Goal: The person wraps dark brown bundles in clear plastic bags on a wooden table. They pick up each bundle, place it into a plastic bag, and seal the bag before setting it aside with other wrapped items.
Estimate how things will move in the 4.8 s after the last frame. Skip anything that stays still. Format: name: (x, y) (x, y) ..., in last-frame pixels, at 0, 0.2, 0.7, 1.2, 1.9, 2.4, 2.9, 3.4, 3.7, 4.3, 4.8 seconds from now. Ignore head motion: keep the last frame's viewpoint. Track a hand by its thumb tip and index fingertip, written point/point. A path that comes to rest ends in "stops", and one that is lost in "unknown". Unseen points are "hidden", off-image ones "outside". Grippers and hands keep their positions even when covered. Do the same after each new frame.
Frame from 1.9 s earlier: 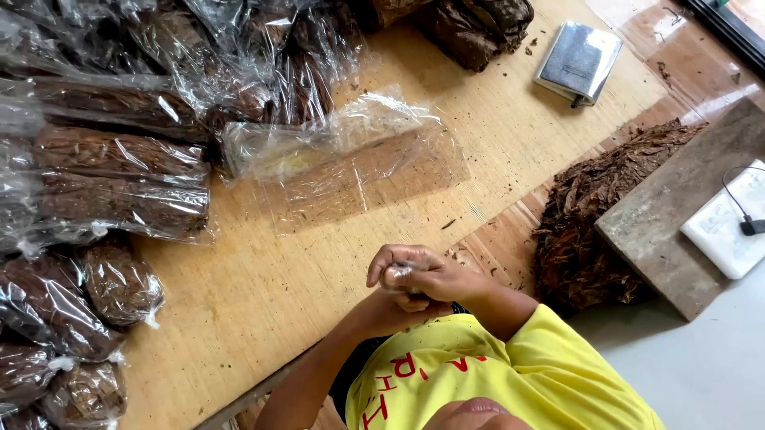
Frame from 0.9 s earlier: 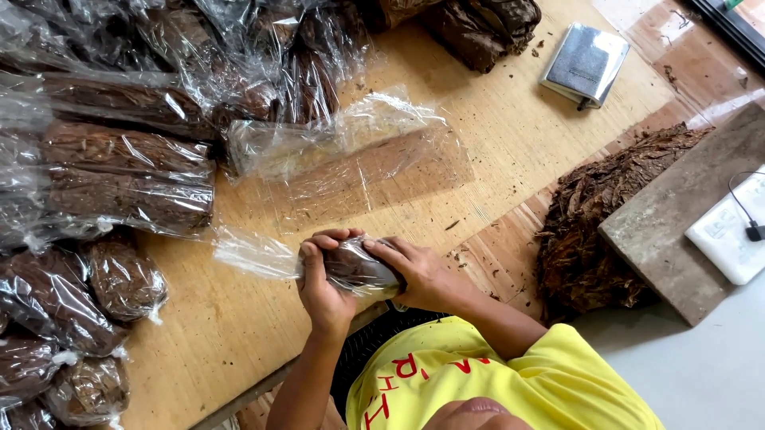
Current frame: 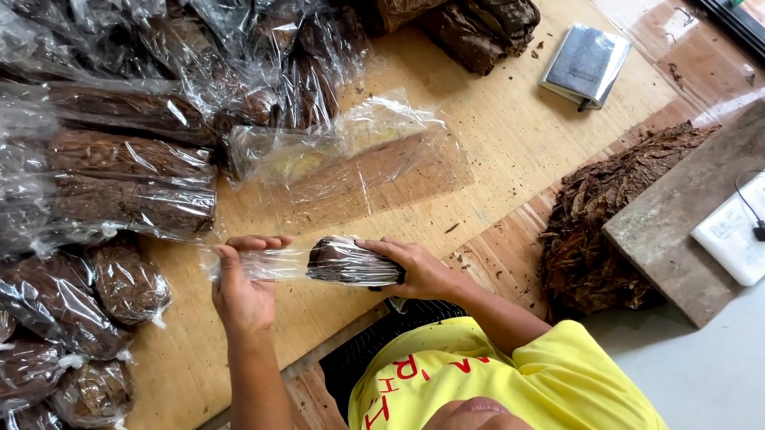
dark brown leaf bundle in clear plastic: (354, 262) (357, 256) (351, 262) (350, 268) (359, 244) (358, 236) (271, 265) (117, 260) (125, 265) (140, 263) (130, 259)
left hand: (215, 250)/(258, 244) (224, 291)/(233, 209) (281, 238)/(310, 251) (244, 222)/(267, 232) (155, 253)/(164, 241) (372, 246)/(345, 218) (310, 252)/(288, 237) (117, 242)/(51, 279) (130, 243)/(55, 267) (177, 226)/(98, 241) (229, 249)/(141, 243)
right hand: (383, 285)/(361, 243) (380, 284)/(362, 237) (380, 284)/(358, 240) (377, 292)/(355, 247) (381, 280)/(367, 231) (376, 274)/(374, 224) (384, 256)/(376, 222) (377, 260)/(366, 250) (379, 259)/(369, 250) (379, 265)/(370, 257) (372, 267)/(362, 259)

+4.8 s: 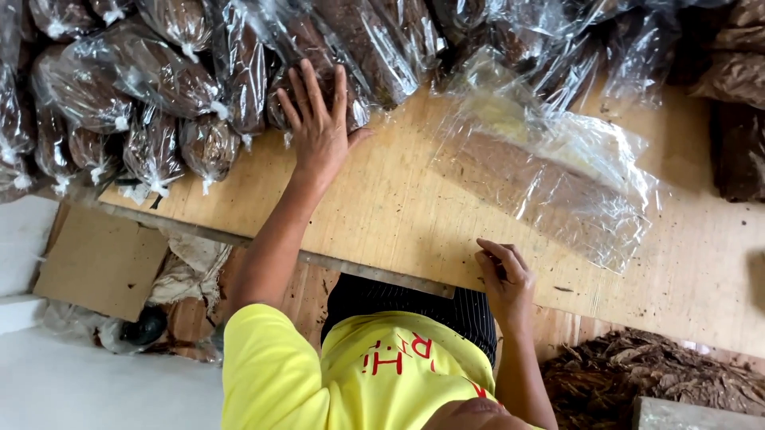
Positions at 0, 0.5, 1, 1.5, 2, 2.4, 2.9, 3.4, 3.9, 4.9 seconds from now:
brown rolled leaf bundle: (732, 79) (732, 79) (732, 79) (732, 79) outside outside (595, 195) (546, 224) (646, 285) (625, 277)
clear plastic bag: hidden hidden (552, 190) (552, 190) (552, 190) (552, 190) (552, 190) (552, 190) (552, 190) (548, 209)
left hand: (380, 133)/(339, 69) (369, 145)/(343, 75) (516, 263)/(546, 214) (513, 266)/(547, 222) (512, 267)/(543, 224) (516, 263)/(545, 220) (576, 240)/(581, 174) (558, 235)/(563, 208) (612, 249)/(629, 226) (574, 260)/(579, 257)
right hand: (480, 255)/(480, 242) (485, 252)/(483, 241) (531, 258)/(531, 249) (721, 112)/outside (733, 64)/outside (753, 145)/(762, 144) (546, 244)/(559, 228) (545, 276)/(602, 243) (632, 290)/(684, 277) (605, 288)/(607, 269)

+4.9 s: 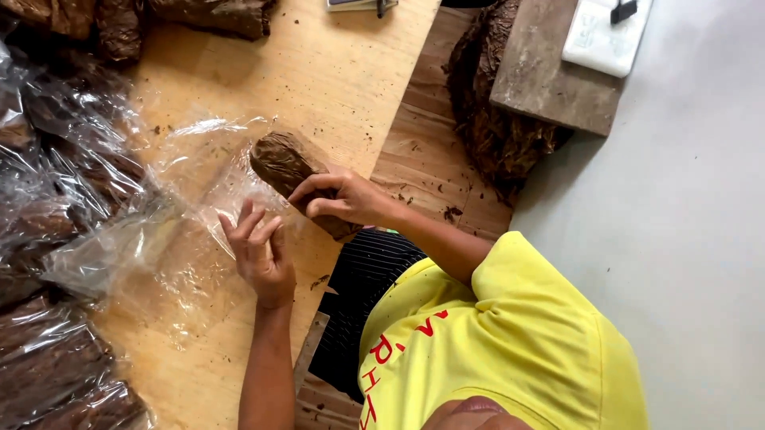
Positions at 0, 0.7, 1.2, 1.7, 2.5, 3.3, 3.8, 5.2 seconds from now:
brown rolled leaf bundle: (304, 182) (296, 190) (292, 191) (294, 186) (284, 195) (307, 176) (279, 240) (302, 229)
clear plastic bag: (227, 239) (222, 224) (257, 216) (264, 215) (238, 215) (230, 232) (202, 230) (274, 201)
left hand: (284, 223)/(281, 219) (272, 229)/(272, 228) (306, 222)/(308, 220) (295, 215)/(272, 193) (226, 233)/(229, 238) (232, 251)/(217, 210) (250, 265)/(216, 213) (335, 257)/(346, 225)
right hand: (305, 213)/(293, 197) (297, 216)/(289, 208) (295, 207)/(292, 202) (294, 196)/(293, 194) (287, 227)/(297, 217) (320, 180)/(301, 160) (310, 248)/(276, 206) (317, 226)/(305, 223)

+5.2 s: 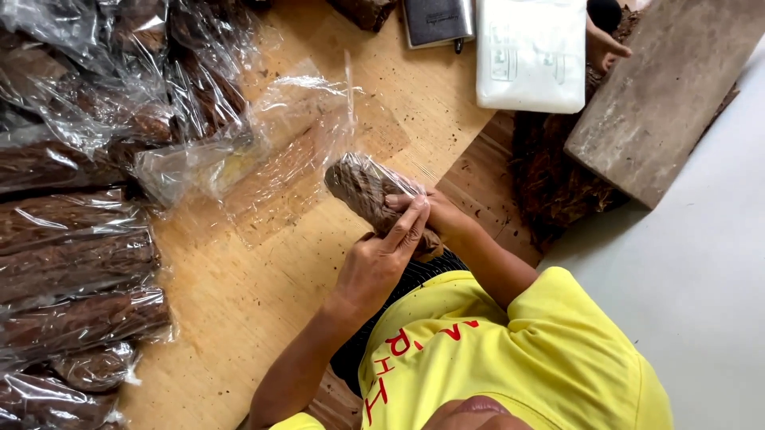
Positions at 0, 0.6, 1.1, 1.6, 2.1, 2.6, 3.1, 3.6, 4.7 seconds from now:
brown rolled leaf bundle: (380, 201) (384, 192) (371, 189) (342, 235) (359, 191) (346, 188) (288, 188) (209, 230) (375, 172)
clear plastic bag: (362, 167) (397, 199) (390, 209) (367, 243) (377, 203) (374, 200) (322, 191) (224, 219) (366, 187)
left hand: (402, 237)/(428, 209) (442, 278)/(478, 259) (368, 213)/(354, 196) (324, 193)/(323, 190) (291, 179)/(291, 177) (339, 179)/(340, 169) (275, 182)/(280, 176) (253, 226)/(274, 229) (330, 282)/(336, 255)
right hand: (390, 203)/(377, 198) (370, 193)/(378, 147) (355, 190)/(353, 148) (328, 244)/(321, 200) (357, 186)/(385, 183) (382, 193)/(389, 167) (353, 199)/(360, 161) (354, 221)/(344, 151) (373, 168)/(368, 147)

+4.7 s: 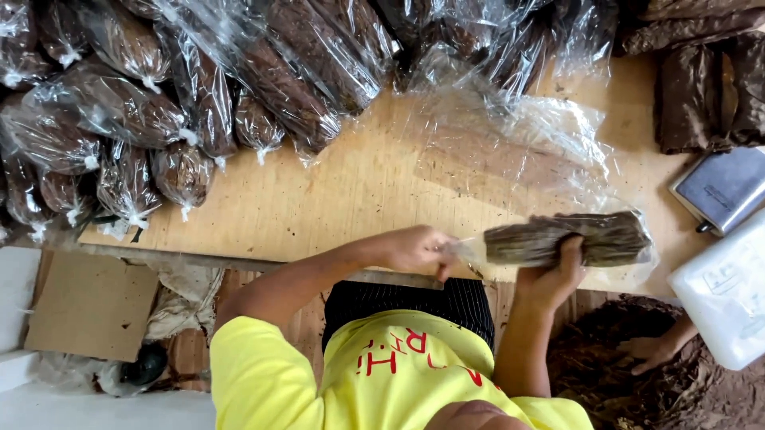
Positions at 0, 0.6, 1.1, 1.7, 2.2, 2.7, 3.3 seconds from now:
brown rolled leaf bundle: (564, 240) (487, 211) (363, 182) (268, 100) (273, 92) (283, 83) (298, 77)
clear plastic bag: (552, 242) (457, 205) (344, 172) (253, 93) (257, 81) (271, 63) (290, 58)
left hand: (451, 266)/(467, 253) (421, 236)/(419, 156) (300, 115)/(325, 133) (177, 39)/(202, 32) (191, 15)/(217, 2) outside outside
right hand: (572, 237)/(580, 219) (504, 223)/(501, 214) (440, 236)/(448, 217) (426, 232)/(423, 227) stops

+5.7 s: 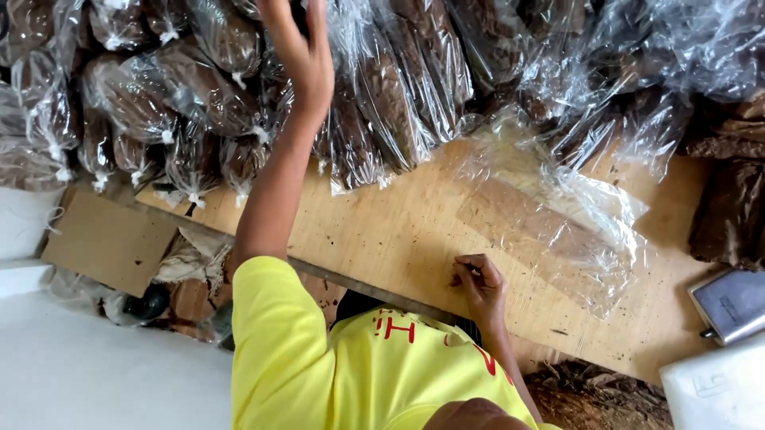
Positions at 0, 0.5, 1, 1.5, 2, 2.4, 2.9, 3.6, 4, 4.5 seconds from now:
white pack of plastic bags with green print: (720, 388) (720, 388) (720, 388) (720, 388) (720, 388) outside outside outside (540, 266) (278, 255)
right hand: (460, 265)/(458, 260) (456, 266)/(454, 261) (460, 266)/(459, 260) (571, 285)/(588, 278) outside outside/(716, 429) outside outside unknown

